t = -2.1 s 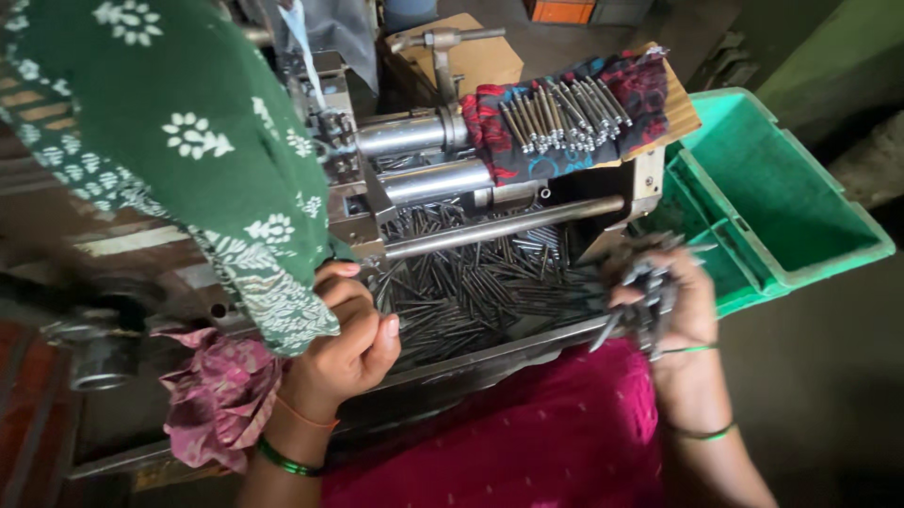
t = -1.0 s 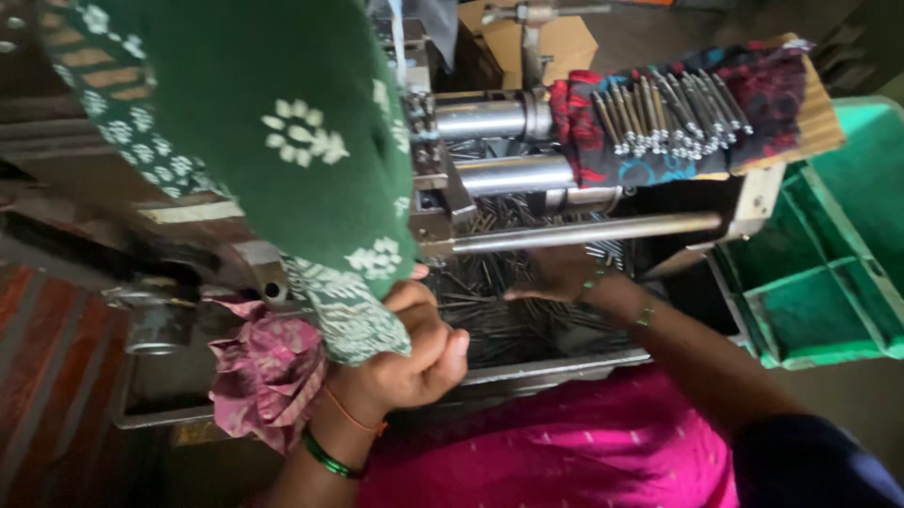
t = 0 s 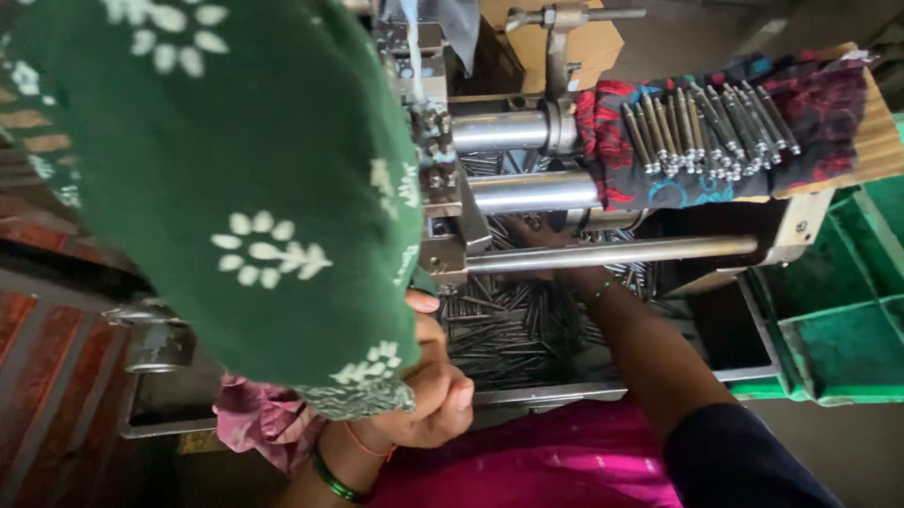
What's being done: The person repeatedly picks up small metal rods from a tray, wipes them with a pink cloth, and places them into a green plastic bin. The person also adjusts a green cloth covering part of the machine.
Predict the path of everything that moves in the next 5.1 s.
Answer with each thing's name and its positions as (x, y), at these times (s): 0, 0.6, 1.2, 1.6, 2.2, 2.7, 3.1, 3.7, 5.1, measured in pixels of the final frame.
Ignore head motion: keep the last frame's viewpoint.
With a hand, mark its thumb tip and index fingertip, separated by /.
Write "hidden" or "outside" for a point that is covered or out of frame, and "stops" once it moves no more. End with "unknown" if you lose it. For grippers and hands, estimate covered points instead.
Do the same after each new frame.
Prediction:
bunch of small metal rods: hidden hidden hidden hidden (603, 323) (807, 347) outside hidden hidden
left hand: (462, 373)/(416, 406) (473, 370)/(428, 401) (474, 376)/(432, 395) (473, 371)/(432, 398) (474, 370)/(451, 361) (467, 358)/(433, 382) (466, 358)/(436, 384) (471, 371)/(438, 397) (467, 388)/(437, 408)
right hand: (513, 267)/(509, 215) (524, 232)/(511, 207) (530, 210)/(546, 219) (546, 236)/(549, 222) (590, 284)/(585, 291) (811, 308)/(779, 310) outside (570, 371)/(527, 315) (683, 102)/(703, 90)

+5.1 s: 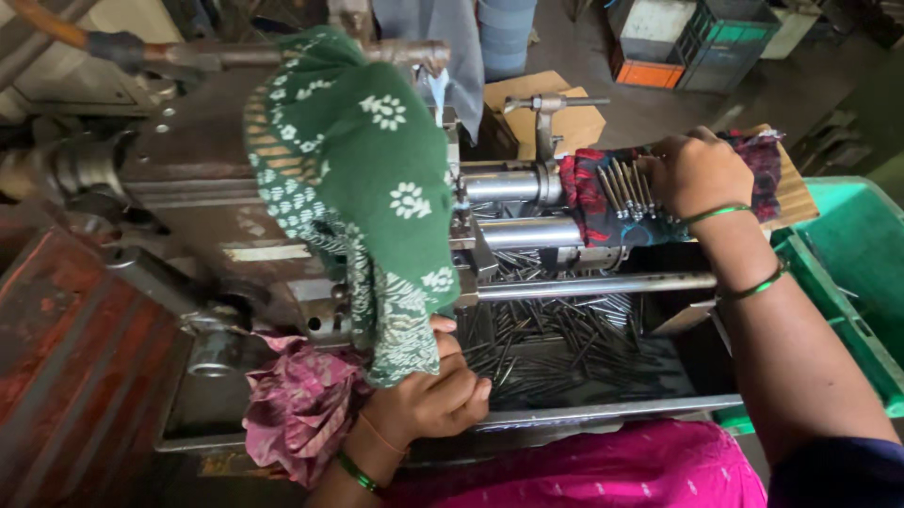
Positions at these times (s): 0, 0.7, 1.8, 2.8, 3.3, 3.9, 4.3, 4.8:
right hand: (644, 164)/(658, 155) (458, 157)/(458, 165) (496, 161)/(482, 152) (522, 342)/(525, 310) (521, 340)/(498, 280) (519, 326)/(490, 284) (515, 323)/(495, 292) (508, 303)/(504, 289)

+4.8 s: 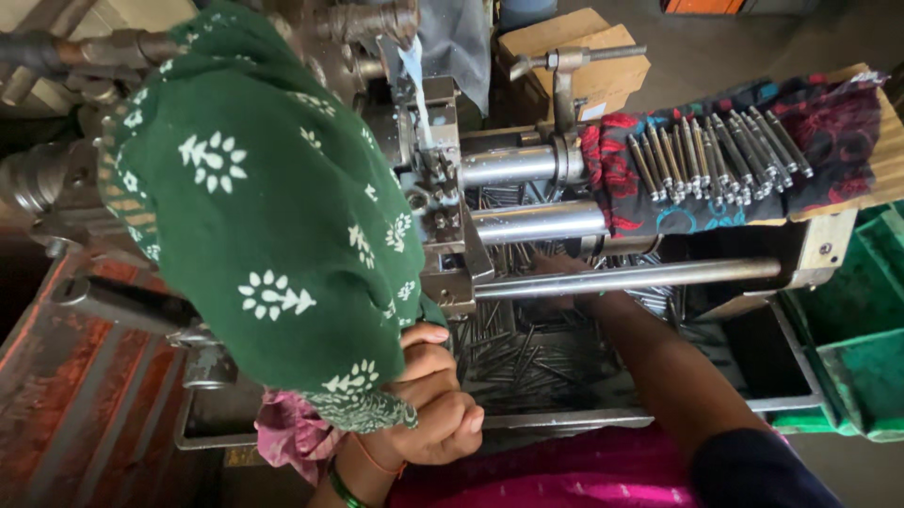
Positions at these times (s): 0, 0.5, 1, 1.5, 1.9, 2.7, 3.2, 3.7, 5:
bunch of small metal rods: hidden hidden hidden (552, 340) (536, 370) outside hidden hidden hidden
left hand: (481, 403)/(448, 416) (479, 392)/(441, 407) (474, 396)/(439, 413) (467, 389)/(434, 410) (462, 380)/(433, 403) (470, 376)/(447, 398) (467, 373)/(431, 396) (467, 384)/(425, 408) (470, 381)/(434, 404)
right hand: (531, 285)/(527, 270) (532, 287)/(531, 279) (563, 299)/(555, 277) (558, 369)/(531, 336) (557, 406)/(524, 384) outside (574, 336)/(586, 274) (547, 264)/(559, 218) (550, 318)/(539, 255)

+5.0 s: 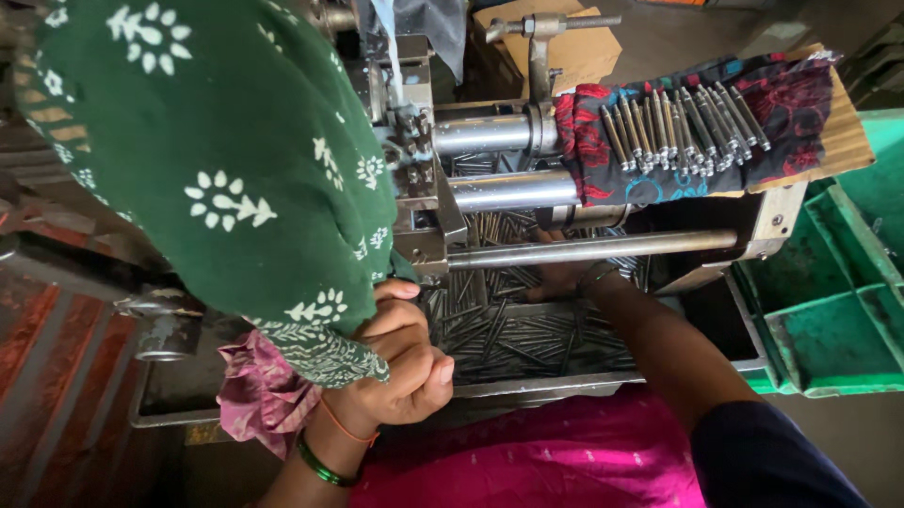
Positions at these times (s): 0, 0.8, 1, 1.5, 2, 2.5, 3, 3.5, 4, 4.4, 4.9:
bunch of small metal rods: hidden hidden hidden hidden hidden hidden (514, 325) (742, 271) (873, 243) hidden hidden
left hand: (452, 353)/(415, 377) (450, 349)/(425, 370) (449, 350)/(421, 371) (453, 349)/(430, 370) (453, 356)/(435, 370) (453, 354)/(433, 370) (454, 352)/(420, 370) (445, 348)/(417, 376) stops
right hand: (527, 299)/(516, 237) (513, 297)/(517, 237) (512, 292)/(517, 231) (514, 264)/(513, 220) (521, 279)/(513, 250) (527, 267)/(518, 246) (528, 347)/(494, 320) (732, 298)/(739, 249) (893, 206)/outside (688, 111)/(700, 89) (641, 111)/(669, 99)

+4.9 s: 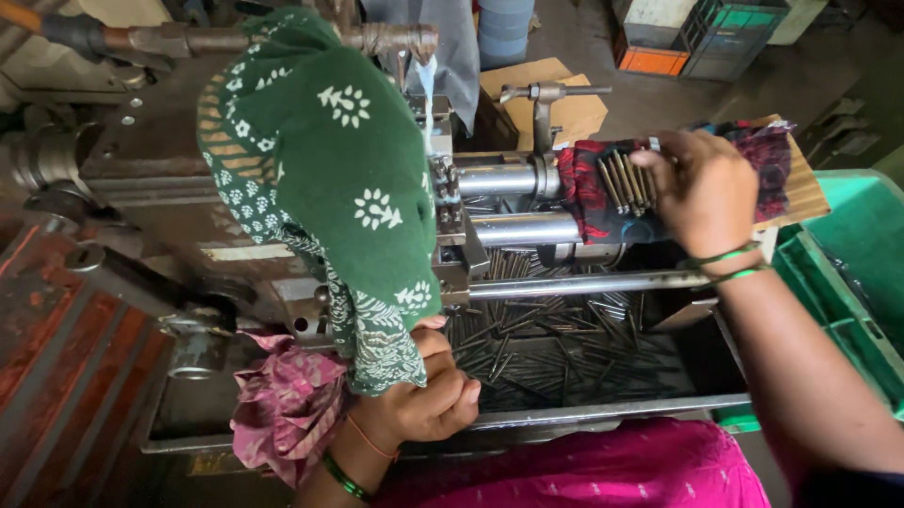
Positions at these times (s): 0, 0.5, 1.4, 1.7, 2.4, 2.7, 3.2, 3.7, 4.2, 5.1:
small metal rod: hidden (468, 187) (505, 155) (474, 152) (473, 150) hidden hidden hidden hidden hidden
right hand: (635, 157)/(658, 147) (451, 149)/(444, 155) (521, 138)/(519, 152) (510, 139)/(496, 139) (497, 143)/(482, 141) (476, 146)/(465, 175) (487, 201)/(468, 185) (482, 366)/(442, 337) (461, 379)/(435, 329) (469, 376)/(444, 318)

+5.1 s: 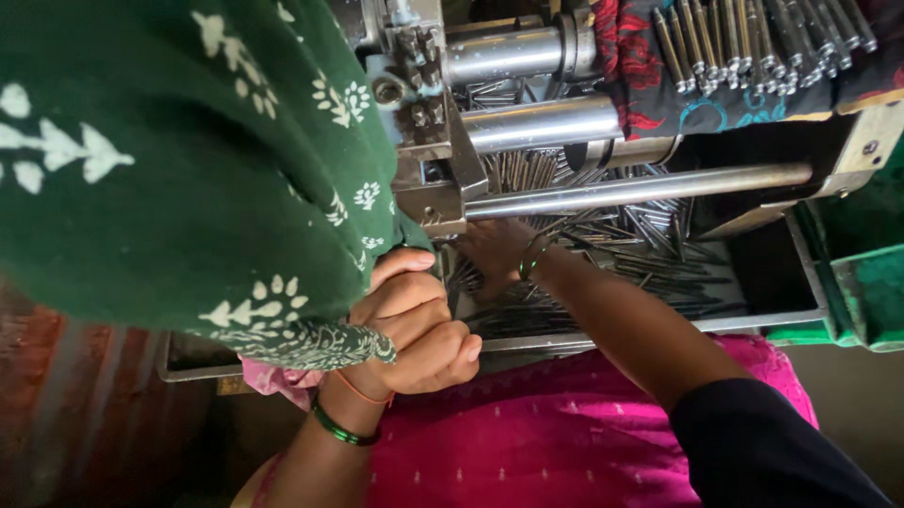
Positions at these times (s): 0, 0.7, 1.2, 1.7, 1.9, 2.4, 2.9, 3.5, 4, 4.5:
right hand: (481, 302)/(452, 239) (471, 303)/(450, 260) (541, 192)/(547, 162) (486, 264)/(472, 228) (484, 251)/(473, 230) (470, 258)/(480, 245) (476, 235)/(476, 226) (471, 230)/(467, 223) (465, 259)/(464, 249) (460, 245)/(460, 240)

